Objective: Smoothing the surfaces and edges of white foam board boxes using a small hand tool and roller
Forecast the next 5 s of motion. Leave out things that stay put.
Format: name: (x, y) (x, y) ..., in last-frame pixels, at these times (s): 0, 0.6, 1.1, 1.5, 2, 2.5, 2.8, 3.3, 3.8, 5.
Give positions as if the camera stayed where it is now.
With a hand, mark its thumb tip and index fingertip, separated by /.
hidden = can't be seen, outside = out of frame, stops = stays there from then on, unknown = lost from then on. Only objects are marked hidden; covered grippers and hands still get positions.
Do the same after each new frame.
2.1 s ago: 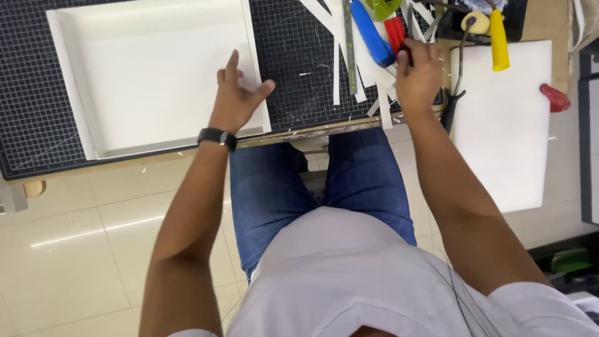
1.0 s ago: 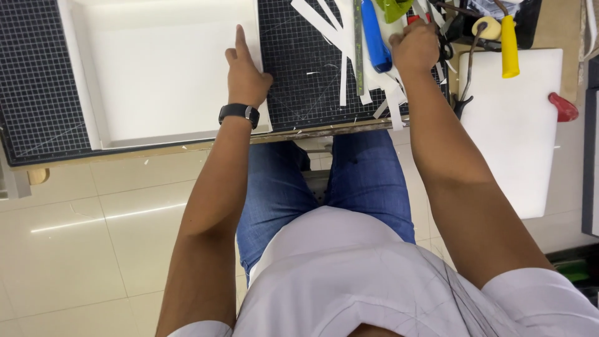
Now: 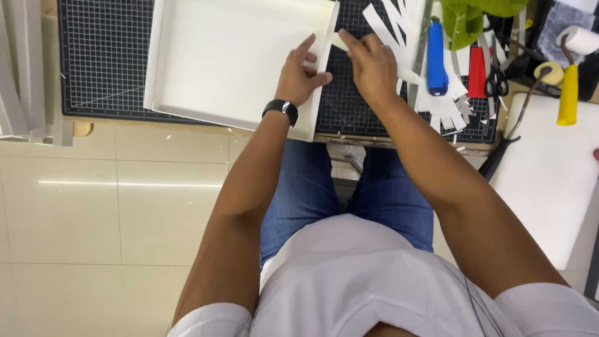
white shallow foam board box: (240, 56) (240, 60) (239, 65) (246, 59) (262, 54) (263, 57) (266, 58) (268, 60) (266, 62) (262, 55)
white bone folder: (376, 59) (372, 53) (349, 145) (383, 111) (405, 79) stops
left hand: (329, 75)/(312, 35) (329, 84)/(309, 38) (331, 83)/(310, 33) (325, 96)/(321, 38) (283, 103)/(294, 80) (317, 101)/(314, 98) (317, 97)/(312, 101) (292, 101)/(283, 113) (265, 104)/(260, 114) (230, 115)/(215, 118)
right hand: (356, 49)/(341, 32) (344, 41)/(340, 16) (325, 143)/(309, 128) (371, 114)/(371, 108) (409, 104)/(386, 91) (335, 97)/(325, 98) (340, 91)/(326, 92) (333, 95)/(322, 92) (289, 109)/(286, 98) (328, 99)/(335, 91)

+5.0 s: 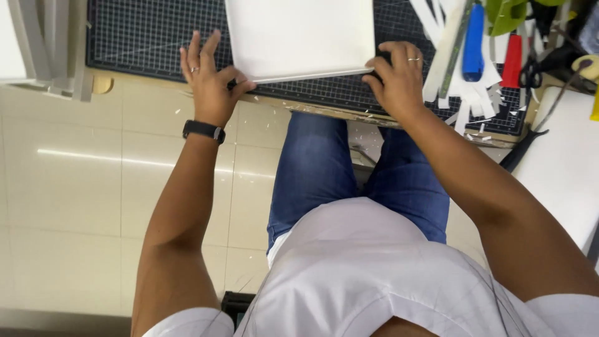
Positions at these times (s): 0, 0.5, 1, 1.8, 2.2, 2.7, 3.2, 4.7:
white shallow foam board box: (300, 19) outside outside (264, 12) (265, 18) (272, 24) (269, 38) (300, 25)
white bone folder: (441, 59) (441, 59) (441, 59) (449, 39) (443, 37) (414, 15) (386, 108) (446, 90)
left hand: (259, 81)/(243, 83) (260, 79)/(236, 81) (362, 33)/(339, 0) (325, 29)/(290, 4) (347, 41)/outside (355, 59)/(344, 22) (354, 64)/(349, 16) (352, 69)/(344, 74)
right hand: (362, 73)/(371, 64) (375, 68)/(372, 67) (362, 73)/(359, 62) (445, 54)/(459, 37) (454, 50)/(448, 33) (408, 16)/outside (378, 107)/(363, 90) (376, 62)/(363, 63)

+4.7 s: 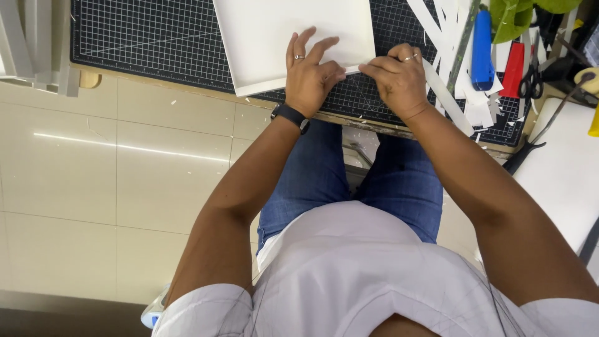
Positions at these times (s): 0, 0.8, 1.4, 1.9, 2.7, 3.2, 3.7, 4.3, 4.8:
white shallow foam board box: (295, 23) (298, 34) (292, 36) (291, 32) (290, 35) (290, 26) (321, 18) (324, 14) (332, 27)
white bone folder: (447, 96) (447, 96) (447, 96) (447, 96) (447, 96) (447, 96) (451, 86) (444, 53) (342, 148)
left hand: (348, 71)/(339, 76) (308, 76)/(302, 87) (259, 82)/(249, 99) (250, 82)/(235, 97) (249, 93)/(228, 85) (247, 92)/(228, 94) (312, 109)/(313, 102) (356, 84)/(348, 54) (328, 57)/(345, 61)
right hand: (372, 65)/(359, 66) (330, 71)/(328, 73) (301, 76)/(303, 72) (264, 84)/(265, 85) (359, 75)/(370, 57) (364, 67)/(368, 70) (451, 98)/(462, 88) (434, 54)/(458, 26) (360, 161)/(345, 144)

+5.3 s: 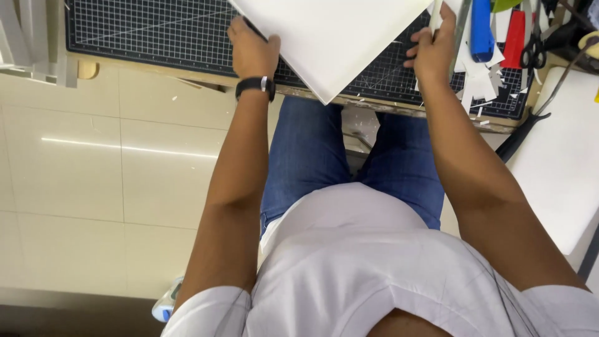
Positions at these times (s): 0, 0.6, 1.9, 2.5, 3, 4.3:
white shallow foam board box: (328, 19) outside outside (299, 6) (305, 0) outside
white bone folder: (433, 26) (427, 29) (370, 28) (348, 57) (349, 52) (324, 82)
left hand: (274, 38)/(244, 21) outside (288, 55)/(267, 38) (284, 56)/(264, 38) stops
right hand: (429, 30)/(445, 5) (424, 51)/(435, 24) (370, 41)/(370, 10) (351, 64)/(349, 64) (348, 63)/(349, 34) (328, 93)/(319, 66)

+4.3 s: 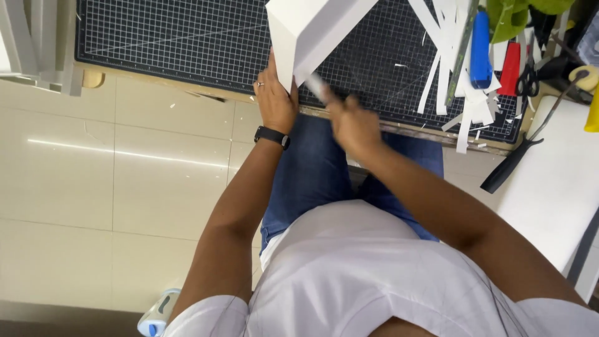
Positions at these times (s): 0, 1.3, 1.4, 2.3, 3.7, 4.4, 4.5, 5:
white shallow foam board box: (316, 19) (320, 24) (318, 22) (306, 41) (303, 38) (305, 29) (303, 32) (310, 18)
white bone folder: (330, 101) (397, 22) (364, 60) (337, 83) (369, 55) (345, 85) (380, 44) (392, 20)
left hand: (294, 75)/(271, 53) (290, 83)/(272, 53) (293, 79)/(272, 52) (293, 53)/(271, 29) (290, 59)/(262, 34) (291, 59)/(267, 38) (291, 60)/(265, 36) (292, 61)/(272, 40)
right hand: (333, 111)/(325, 85) (395, 25)/(395, 9) (368, 72)/(365, 72) (335, 96)/(333, 72) (368, 61)/(367, 37) (346, 91)/(347, 81) (377, 48)/(380, 28) (392, 29)/(393, 7)

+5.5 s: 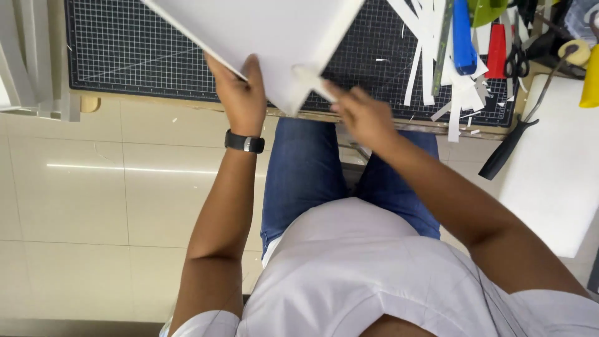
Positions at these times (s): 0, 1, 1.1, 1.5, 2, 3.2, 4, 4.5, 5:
white shallow foam board box: (267, 23) (270, 40) (273, 38) (277, 55) (274, 56) (280, 83) (284, 81) (288, 51) (282, 39)
white bone folder: (328, 92) (408, 17) (394, 33) (341, 121) (358, 126) (382, 53) (391, 63) (415, 48) (382, 34)
left hand: (251, 58)/(208, 37) (300, 96)/(295, 54) (300, 90)/(297, 53) (275, 125)/(289, 78) (304, 120)/(304, 98) (353, 54)/(368, 31) (315, 158)/(325, 119) (323, 110)/(325, 101) (223, 67)/(217, 57)
right hand: (335, 106)/(327, 84) (405, 22)/(404, 4) (395, 33)/(392, 19) (347, 131)/(334, 110) (368, 142)/(364, 146) (381, 56)/(389, 38) (393, 54)/(397, 39) (419, 49)/(418, 34) (371, 43)/(372, 40)

